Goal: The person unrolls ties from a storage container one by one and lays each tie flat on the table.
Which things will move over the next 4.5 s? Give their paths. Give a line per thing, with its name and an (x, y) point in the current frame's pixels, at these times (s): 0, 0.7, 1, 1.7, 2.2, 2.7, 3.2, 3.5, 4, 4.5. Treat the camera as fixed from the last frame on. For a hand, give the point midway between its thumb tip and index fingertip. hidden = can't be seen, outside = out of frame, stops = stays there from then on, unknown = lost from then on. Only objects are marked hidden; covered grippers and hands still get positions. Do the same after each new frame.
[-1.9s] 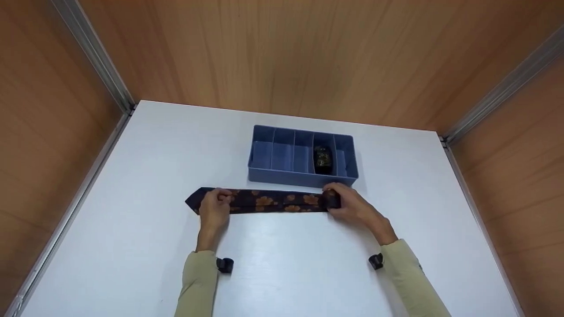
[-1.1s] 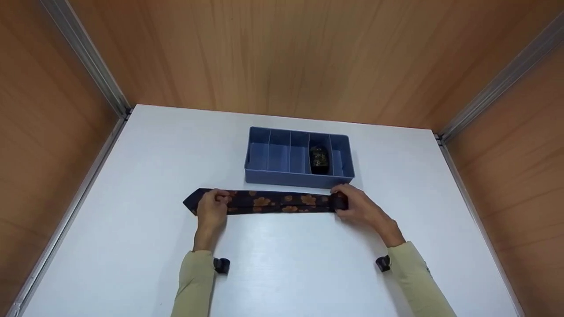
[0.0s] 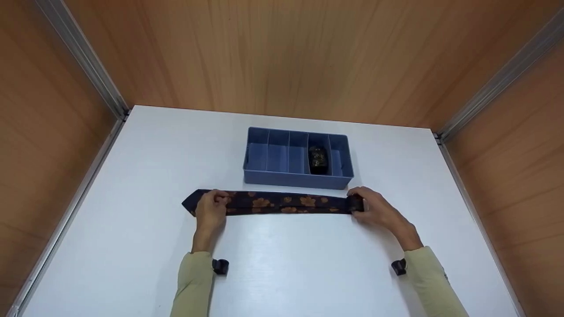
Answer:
navy tie with orange flowers: (280, 203) (282, 203) (283, 202) (285, 203) (287, 203) (288, 203) (290, 204) (291, 204) stops
right hand: (346, 205) (353, 206) (356, 206) (361, 206) (366, 205) (371, 206) (377, 207) (379, 207) (384, 207) (389, 208)

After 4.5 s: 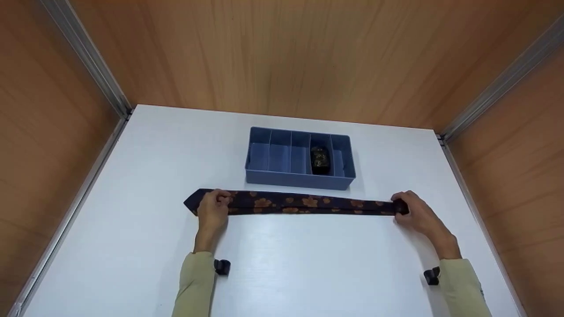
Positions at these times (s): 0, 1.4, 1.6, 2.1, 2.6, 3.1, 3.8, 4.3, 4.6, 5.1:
navy tie with orange flowers: (297, 203) (302, 203) (303, 203) (304, 203) (306, 203) (308, 203) stops
right hand: (391, 209) (408, 209) (412, 209) (414, 210) (415, 209) (425, 208) (434, 206) (443, 209) stops

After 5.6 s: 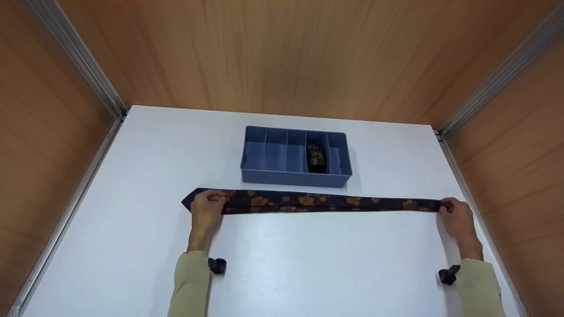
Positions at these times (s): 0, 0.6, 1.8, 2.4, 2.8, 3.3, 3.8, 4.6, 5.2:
right hand: (438, 205) (437, 203) (418, 180) (409, 169) (402, 164) (391, 159) (380, 157) (369, 154) (360, 151)

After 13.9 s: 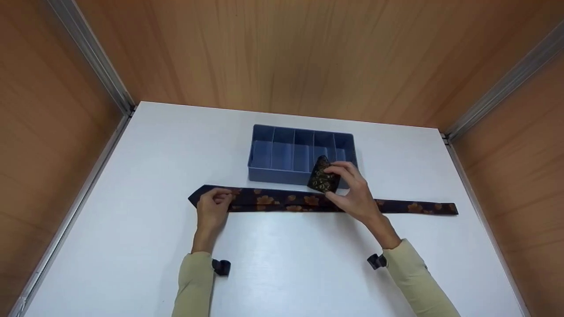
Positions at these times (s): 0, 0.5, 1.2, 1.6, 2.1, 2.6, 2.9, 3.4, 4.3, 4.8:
rolled black tie with gold pattern: (323, 176) (316, 183) (303, 191) (293, 196) (279, 200) (269, 205) (262, 208) (254, 214) (236, 222) (230, 226)
left hand: (227, 195) (227, 194) (227, 195) (227, 195) (227, 194) (225, 193) (221, 193) (218, 200) (218, 213) (215, 217)
right hand: (321, 180) (316, 188) (302, 195) (293, 201) (279, 203) (269, 208) (262, 211) (253, 214) (233, 222) (224, 225)

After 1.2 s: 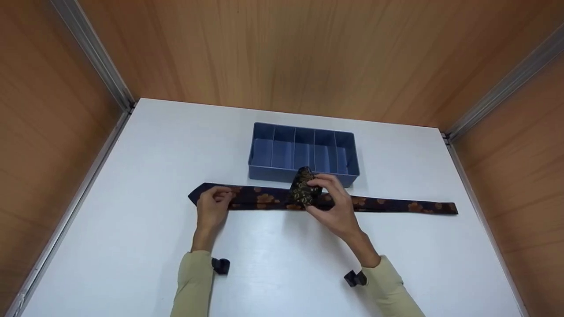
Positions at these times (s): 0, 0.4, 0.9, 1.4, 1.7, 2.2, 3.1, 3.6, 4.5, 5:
rolled black tie with gold pattern: (304, 189) (293, 195) (280, 199) (269, 203) (262, 206) (254, 212) (236, 221) (230, 224) (218, 226) (209, 224)
left hand: (227, 193) (227, 193) (227, 192) (225, 191) (221, 191) (219, 198) (218, 211) (216, 215) (204, 219) (199, 221)
right hand: (303, 193) (294, 199) (280, 202) (269, 207) (263, 209) (253, 213) (233, 220) (224, 223) (209, 224) (201, 223)

